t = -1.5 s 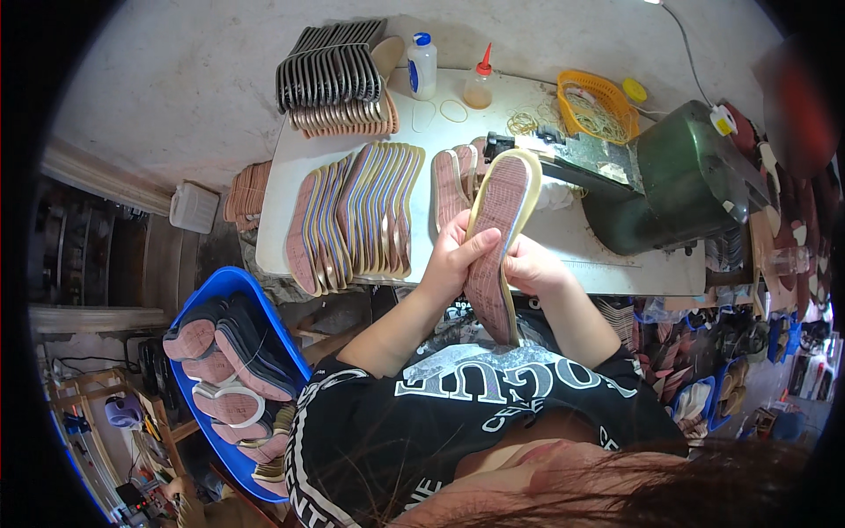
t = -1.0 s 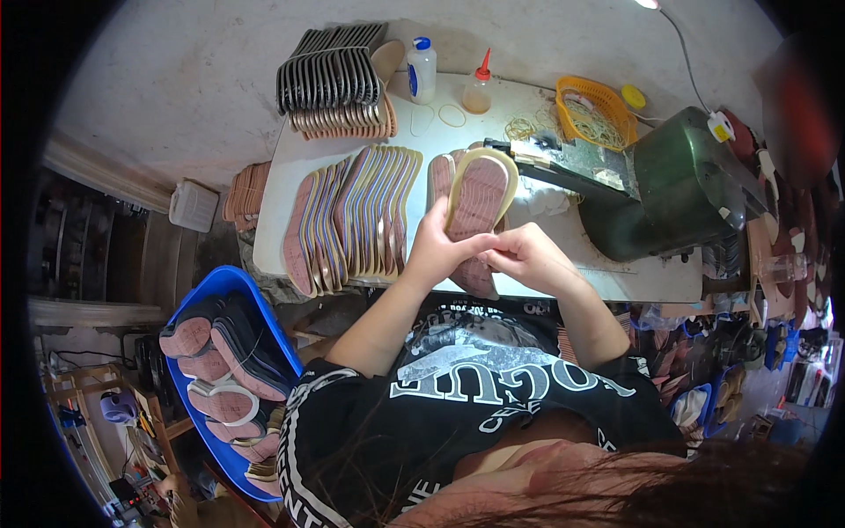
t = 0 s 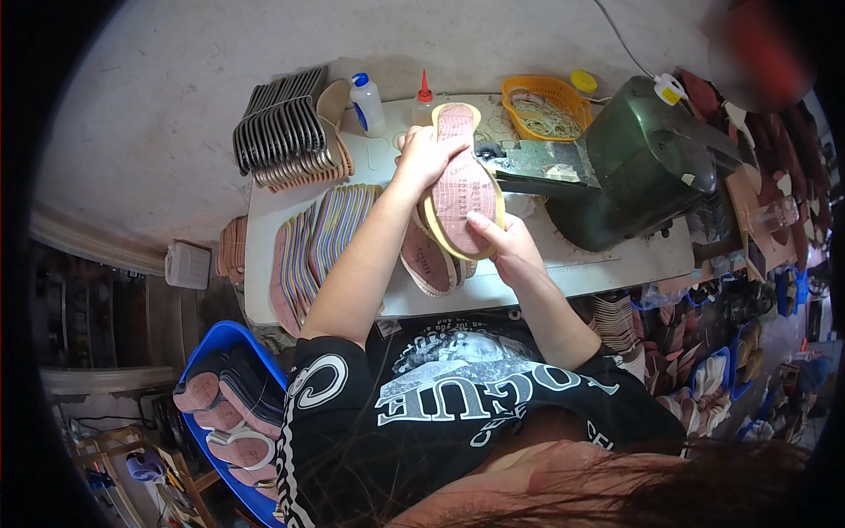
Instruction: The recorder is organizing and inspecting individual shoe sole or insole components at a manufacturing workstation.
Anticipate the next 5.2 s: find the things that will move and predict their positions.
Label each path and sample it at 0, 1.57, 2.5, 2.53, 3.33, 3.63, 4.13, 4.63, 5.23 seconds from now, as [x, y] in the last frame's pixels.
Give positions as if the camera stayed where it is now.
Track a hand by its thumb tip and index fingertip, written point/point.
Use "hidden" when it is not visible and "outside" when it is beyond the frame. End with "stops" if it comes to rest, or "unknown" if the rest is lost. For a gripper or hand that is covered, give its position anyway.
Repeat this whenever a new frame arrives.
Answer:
pink insole with gold edging: [461, 185] [423, 158] [469, 217] [471, 216] [459, 182] [453, 164] [440, 155] [406, 185] [474, 224]
left hand: [467, 143]/[450, 142] [445, 158]/[433, 152] [461, 170]/[438, 212] [462, 178]/[437, 213] [442, 146]/[421, 159] [431, 129]/[409, 131] [449, 155]/[443, 147] [449, 172]/[431, 180] [467, 165]/[444, 190]
right hand: [475, 218]/[461, 214] [467, 168]/[442, 177] [475, 209]/[461, 212] [474, 206]/[461, 209] [474, 236]/[458, 245] [469, 193]/[451, 200] [466, 168]/[443, 183] [473, 164]/[452, 182] [480, 187]/[473, 198]

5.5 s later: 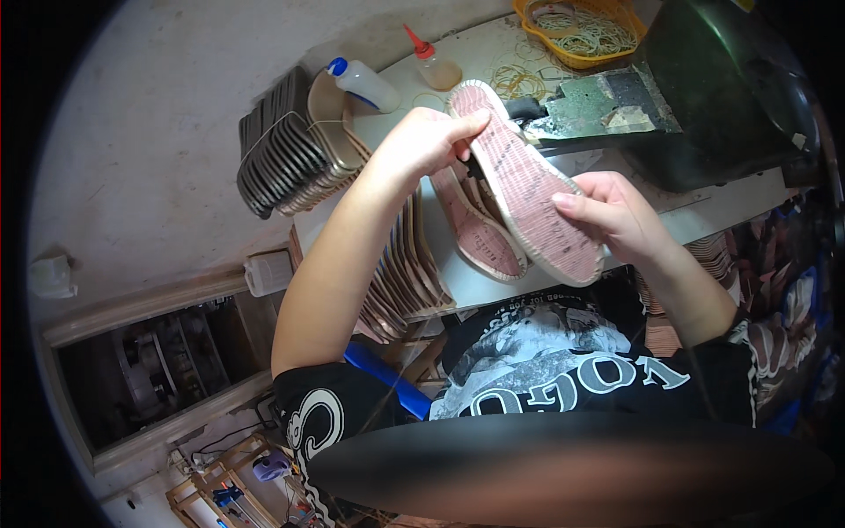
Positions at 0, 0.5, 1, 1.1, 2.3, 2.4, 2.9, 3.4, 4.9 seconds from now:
pink insole with gold edging: [520, 182] [458, 198] [468, 282] [469, 293] [511, 327] [511, 327] [516, 303] [489, 201] [498, 249]
left hand: [490, 117]/[465, 155] [434, 146]/[426, 120] [477, 270]/[394, 237] [485, 284]/[386, 257] [553, 330]/[522, 280] [552, 327]/[512, 270] [549, 318]/[520, 240] [490, 196]/[456, 186] [511, 263]/[483, 285]
right hand: [558, 201]/[546, 212] [493, 252]/[474, 247] [500, 274]/[486, 315] [495, 278]/[488, 320] [544, 321]/[524, 275] [546, 324]/[527, 284] [565, 302]/[558, 257] [554, 214]/[547, 199] [517, 248]/[503, 204]

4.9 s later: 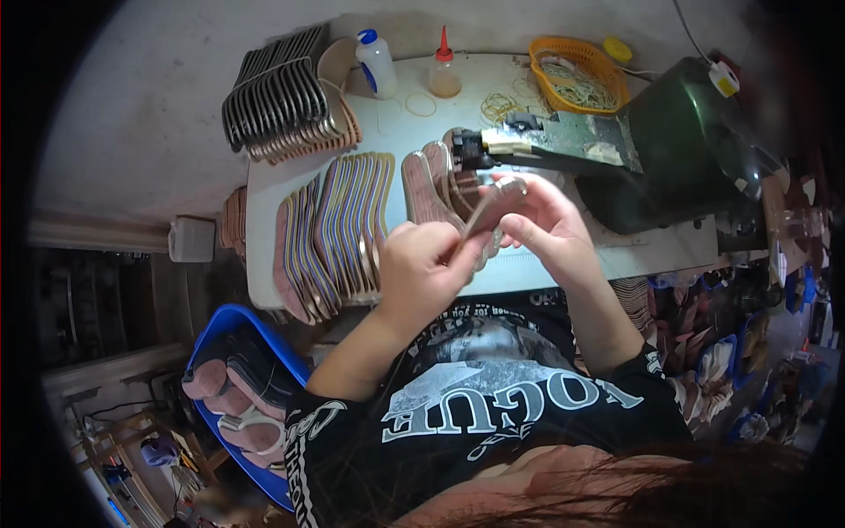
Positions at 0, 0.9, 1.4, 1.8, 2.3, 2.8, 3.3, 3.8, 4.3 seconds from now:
pink insole with gold edging: [483, 222] [452, 251] [438, 204] stops
small scrap of edging trim: hidden hidden [515, 266] [500, 279] [502, 285] [486, 276] [463, 276] hidden hidden
left hand: [485, 243]/[453, 260] [457, 267]/[460, 234] [438, 179]/[409, 157] [485, 293]/[485, 273] [484, 299]/[490, 289] [469, 286]/[474, 277] [449, 280]/[452, 275] [296, 310]/[301, 319] [378, 258]/[365, 234]
right hand: [507, 220]/[496, 186] [497, 318]/[514, 269] [533, 280]/[517, 243] [521, 290]/[512, 254] [508, 304]/[518, 277] [494, 290]/[499, 283] [483, 287]/[482, 260] [447, 264]/[435, 240] [394, 260]/[401, 268]

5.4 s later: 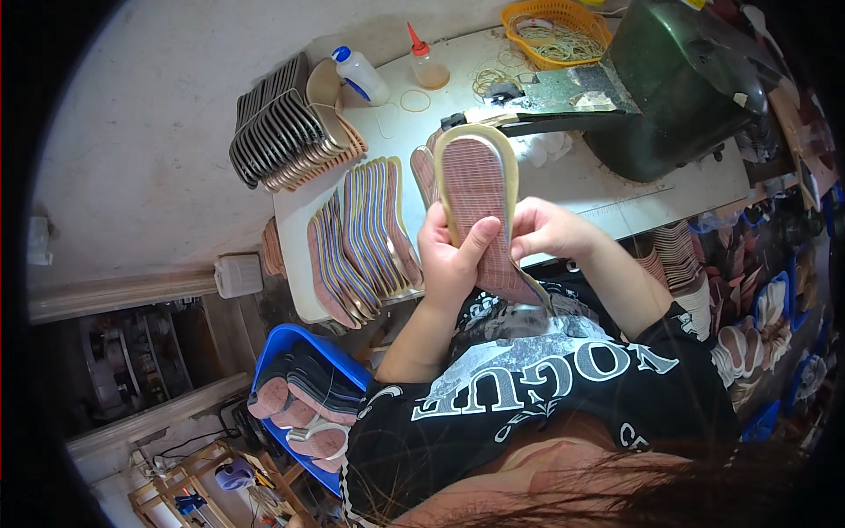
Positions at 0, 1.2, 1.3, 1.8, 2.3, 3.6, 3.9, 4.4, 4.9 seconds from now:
pink insole with gold edging: [482, 218] [484, 129] [481, 128] [465, 121] [434, 108] [494, 160] [489, 148] [467, 112] [455, 108]
left hand: [491, 222]/[478, 200] [467, 79]/[441, 86] [465, 77]/[438, 87] [458, 128]/[465, 91] [451, 112]/[436, 99] [471, 127]/[447, 148] [458, 107]/[442, 131] [435, 69]/[407, 57] [465, 107]/[451, 96]
right hand: [508, 255]/[495, 254] [511, 177]/[490, 184] [505, 187]/[489, 203] [481, 143]/[461, 153] [483, 117]/[457, 132] [507, 168]/[499, 180] [510, 215]/[499, 223] [482, 141]/[463, 148] [480, 117]/[457, 136]

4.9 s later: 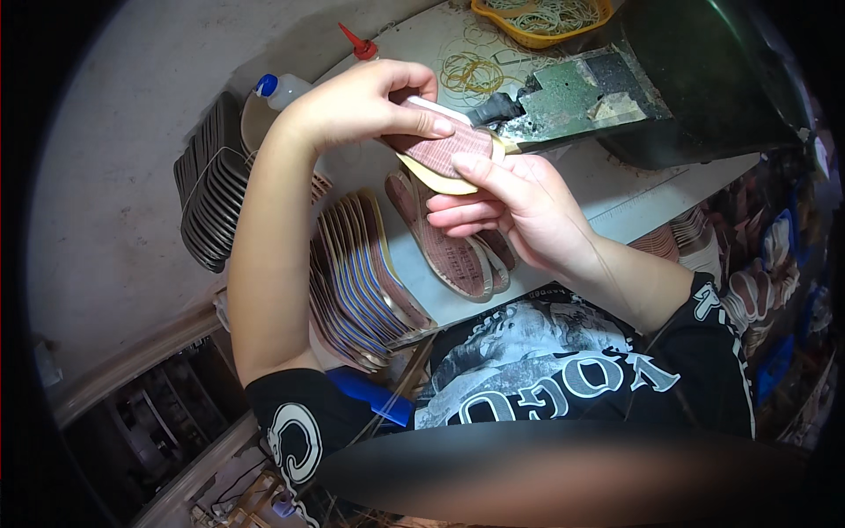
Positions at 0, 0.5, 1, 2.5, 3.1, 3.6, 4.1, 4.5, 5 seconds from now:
pink insole with gold edging: [433, 143] [407, 180] [460, 259] [430, 238] [453, 291] stops
pink insole with gold edging: [389, 257] [389, 257] [389, 257] [389, 257] [398, 289] [485, 289] [445, 247] [460, 165] [452, 149]
left hand: [445, 132]/[422, 116] [444, 135]/[427, 157] [454, 147]/[449, 183] [416, 294]/[408, 305] [445, 348]/[360, 354] [475, 293]/[473, 282] [459, 225]/[424, 191] [435, 101]/[418, 95] [423, 76]/[416, 95]
right hand: [469, 154]/[442, 176] [465, 144]/[438, 169] [474, 141]/[458, 167] [473, 287]/[453, 248] [488, 348]/[440, 322] [502, 337]/[487, 323] [488, 296]/[488, 285] [515, 225]/[495, 219] [496, 237]/[482, 247]

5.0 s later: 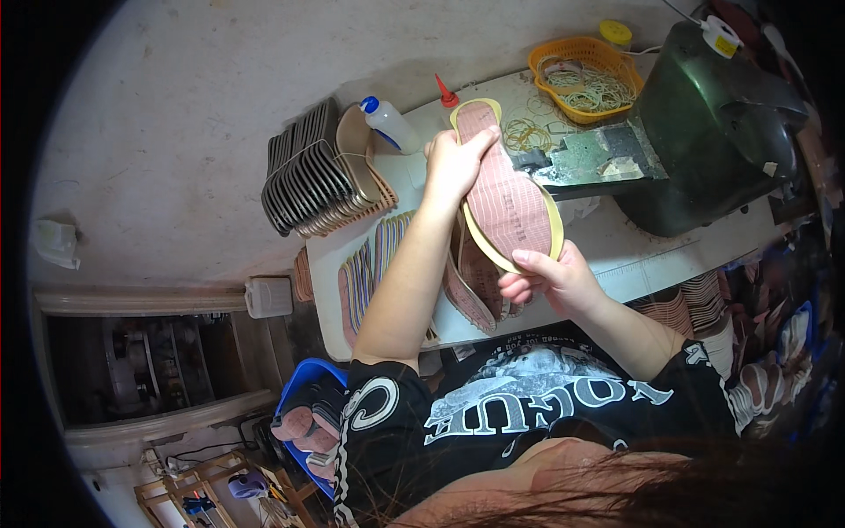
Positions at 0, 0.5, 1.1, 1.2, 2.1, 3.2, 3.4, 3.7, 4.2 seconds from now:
pink insole with gold edging: [500, 189] [487, 179] [456, 205] [461, 213] [514, 225] [488, 177] [482, 173] [469, 176] [443, 215]
left hand: [489, 129]/[482, 145] [500, 177]/[495, 152] [486, 176]/[457, 190] [490, 180]/[463, 197] [488, 182]/[480, 213] [497, 175]/[486, 149] [492, 171]/[483, 144] [485, 175]/[475, 160] [485, 191]/[462, 195]
right hand: [519, 256]/[507, 265] [509, 200]/[491, 211] [513, 184]/[493, 197] [515, 186]/[496, 200] [542, 293]/[534, 300] [511, 205]/[492, 216] [506, 202]/[484, 211] [515, 189]/[489, 204] [520, 180]/[498, 200]

